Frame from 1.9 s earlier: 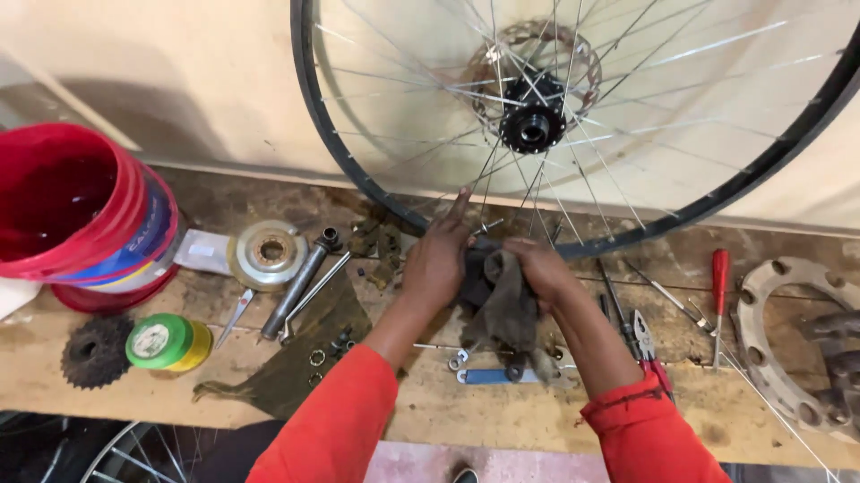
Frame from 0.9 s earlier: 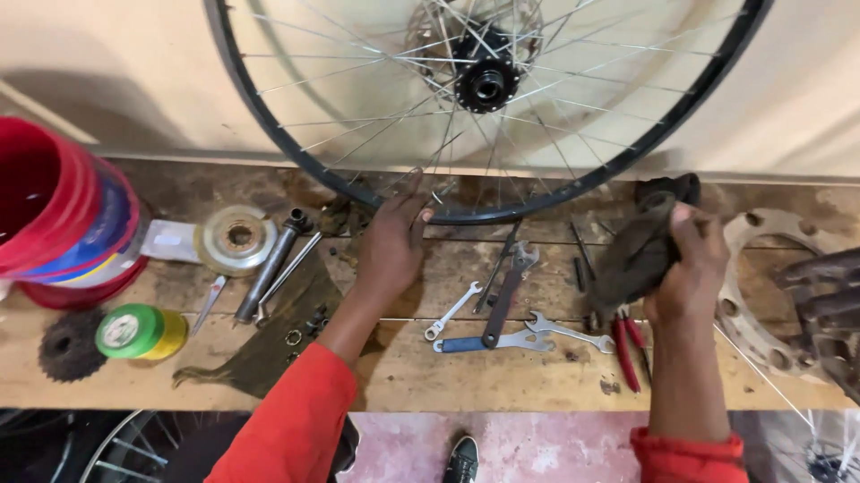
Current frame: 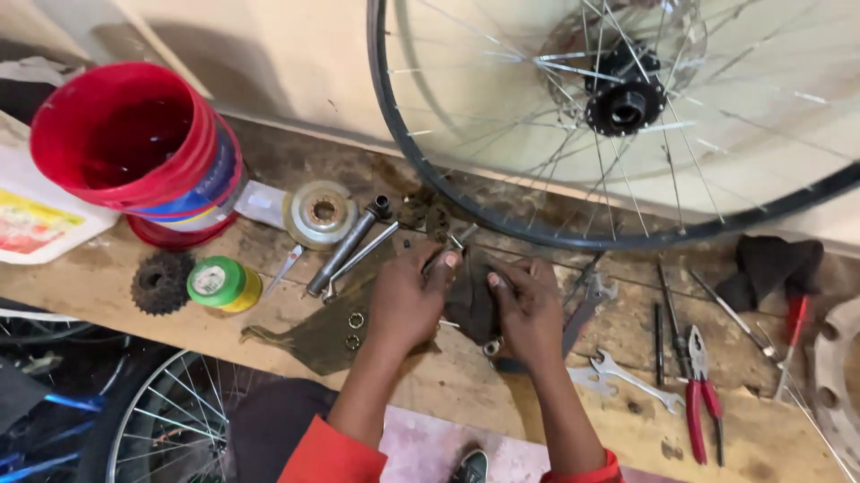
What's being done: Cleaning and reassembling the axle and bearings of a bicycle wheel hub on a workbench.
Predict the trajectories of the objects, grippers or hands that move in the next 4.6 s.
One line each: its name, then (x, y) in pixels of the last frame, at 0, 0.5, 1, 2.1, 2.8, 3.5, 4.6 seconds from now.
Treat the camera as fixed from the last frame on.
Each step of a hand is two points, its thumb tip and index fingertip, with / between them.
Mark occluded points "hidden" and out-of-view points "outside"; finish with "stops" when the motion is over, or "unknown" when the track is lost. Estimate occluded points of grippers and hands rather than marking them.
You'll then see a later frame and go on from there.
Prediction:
olive-grey greasy rag: (470, 295) (476, 319) (496, 323) (501, 325) stops
threaded hub axle with cone: (447, 250) (482, 274) (493, 288) (501, 295) (498, 292) (501, 294) (505, 298)
left hand: (447, 255)/(455, 253) (485, 277)/(484, 276) (518, 296)/(510, 301) (526, 303)/(524, 307) (525, 308)/(525, 304) stops
right hand: (487, 274)/(487, 263) (497, 298)/(509, 262) (520, 305)/(530, 291) (542, 303)/(542, 334) (536, 305)/(543, 323) (545, 285)/(545, 343) (532, 320)/(550, 318)

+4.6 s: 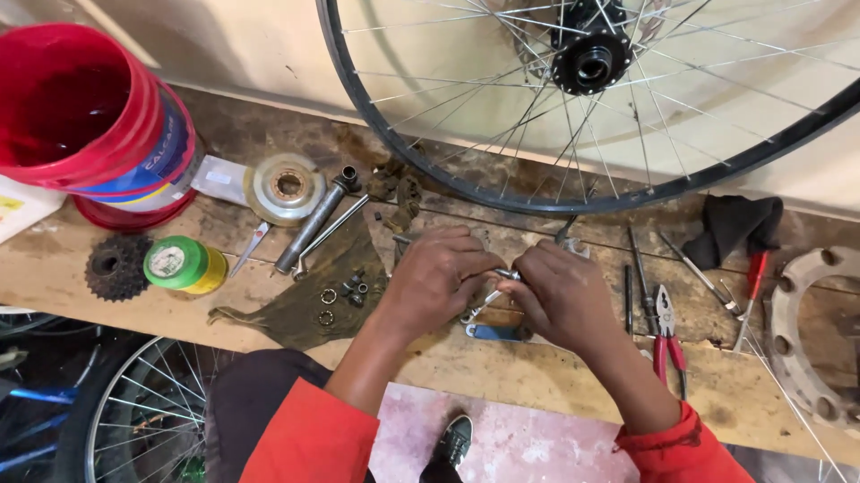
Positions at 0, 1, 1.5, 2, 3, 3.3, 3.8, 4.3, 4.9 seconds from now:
olive-grey greasy rag: (477, 290) hidden hidden (403, 254) stops
left hand: (499, 273)/(498, 271) (503, 276)/(500, 275) (501, 275)/(499, 274) (501, 274)/(496, 283) (501, 279)/(499, 274) (503, 279)/(501, 278) (509, 278)/(502, 275) (510, 281)/(504, 277) (514, 286)/(508, 279)
right hand: (503, 284)/(521, 281) (511, 258)/(530, 304) (502, 285)/(512, 271) (517, 263)/(525, 315) (504, 284)/(515, 276) (507, 279)/(519, 298) (510, 290)/(518, 277) (528, 257)/(518, 325) (541, 255)/(517, 323)

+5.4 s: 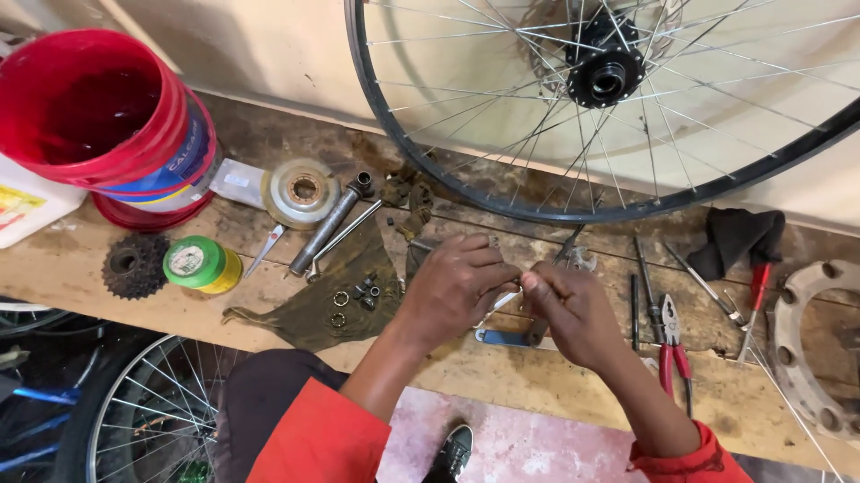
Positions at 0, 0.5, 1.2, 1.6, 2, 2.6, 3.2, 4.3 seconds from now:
right hand: (533, 269)/(529, 300) (520, 290)/(531, 285) (528, 279)/(529, 302) (523, 284)/(532, 302) (525, 289)/(537, 288) (523, 288)/(528, 294) (524, 285)/(530, 281) (528, 283)/(531, 283)

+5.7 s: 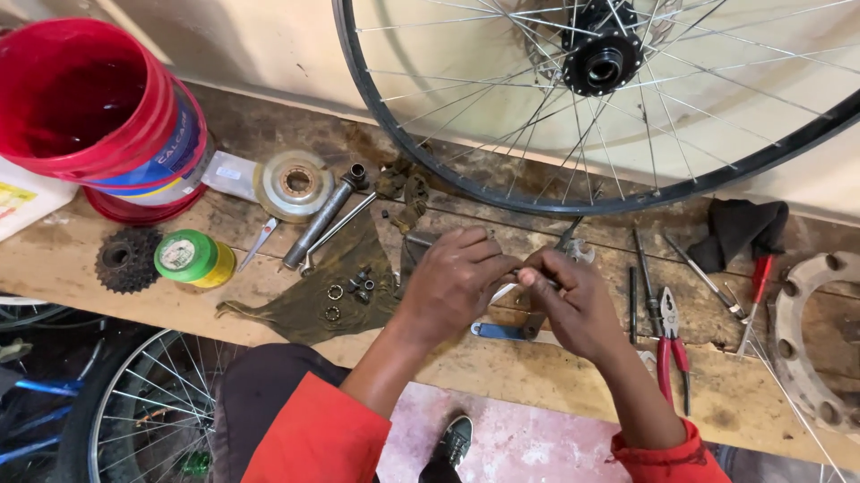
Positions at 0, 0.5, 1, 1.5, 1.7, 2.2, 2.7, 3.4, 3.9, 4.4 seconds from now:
olive-grey greasy rag: (410, 255) (478, 293) (478, 273) (544, 206) (515, 251) (479, 267) (498, 254) stops
threaded hub axle with cone: (486, 263) (481, 248) (468, 234) (433, 198) (442, 207) (430, 237) (306, 232) (299, 255) (301, 250) (308, 238)
left hand: (521, 275)/(513, 268) (502, 252)/(503, 242) (492, 234)/(490, 222) (448, 201)/(443, 191) (459, 211)/(454, 203) (435, 245)/(438, 237) (313, 240)/(322, 231) (309, 261)/(311, 254) (310, 257)/(316, 252) (313, 248)/(321, 238)
right hand: (524, 272)/(524, 289) (569, 240)/(550, 263) (481, 289)/(481, 280) (594, 187)/(583, 233) (544, 210)/(551, 240) (482, 249)/(487, 235) (392, 273)/(389, 259) (379, 287)/(376, 274) (385, 290)/(381, 281) (394, 288)/(393, 275)

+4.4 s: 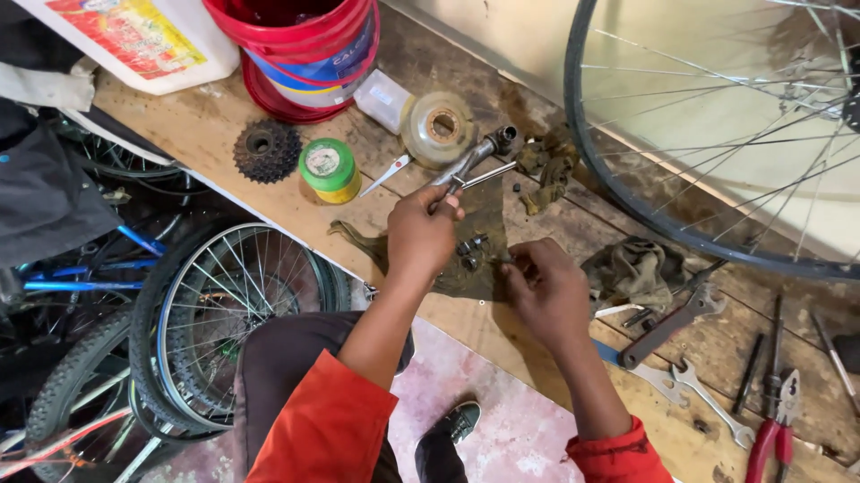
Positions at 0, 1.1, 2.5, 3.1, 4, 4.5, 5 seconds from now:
threaded hub axle with cone: (447, 192) (603, 243) (663, 280) (674, 312) (680, 323) (669, 313) (685, 300)
left hand: (452, 204)/(456, 195) (603, 247)/(608, 238) (674, 297)/(683, 287) (674, 313)/(674, 313) (679, 323)/(683, 319) (648, 319)/(646, 317) (680, 317)/(677, 313)
right hand: (509, 270)/(513, 256) (665, 268)/(680, 249) (686, 291)/(690, 287) (697, 311)/(708, 332) (704, 340)/(724, 332) (701, 321)/(703, 364) (741, 310)/(708, 303)

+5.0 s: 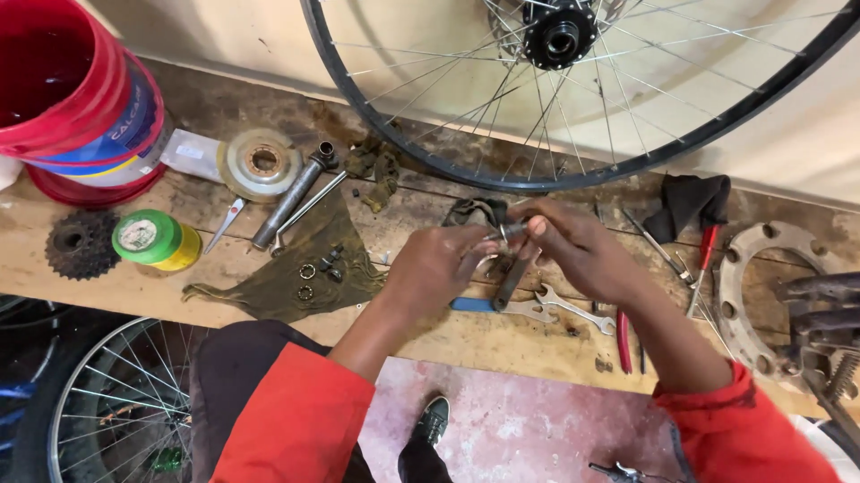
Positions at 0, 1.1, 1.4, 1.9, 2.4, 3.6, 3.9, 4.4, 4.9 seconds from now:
threaded hub axle with cone: (489, 237) (476, 254) (490, 269) (516, 299) (530, 313) (523, 306) (520, 302) (535, 300) (542, 296)
left hand: (487, 253)/(489, 250) (491, 256)/(496, 261) (503, 275)/(509, 282) (518, 319)/(521, 322) (529, 335)/(535, 334) (523, 323)/(530, 323) (532, 313)/(519, 325) (536, 309)/(535, 315) (543, 298)/(538, 301)
right hand: (525, 230)/(510, 233) (488, 283)/(485, 277) (501, 303)/(498, 298) (563, 338)/(579, 327) (572, 339)/(572, 331) (501, 367)/(502, 369) (509, 376)/(508, 370) (594, 304)/(595, 300) (587, 294)/(590, 290)

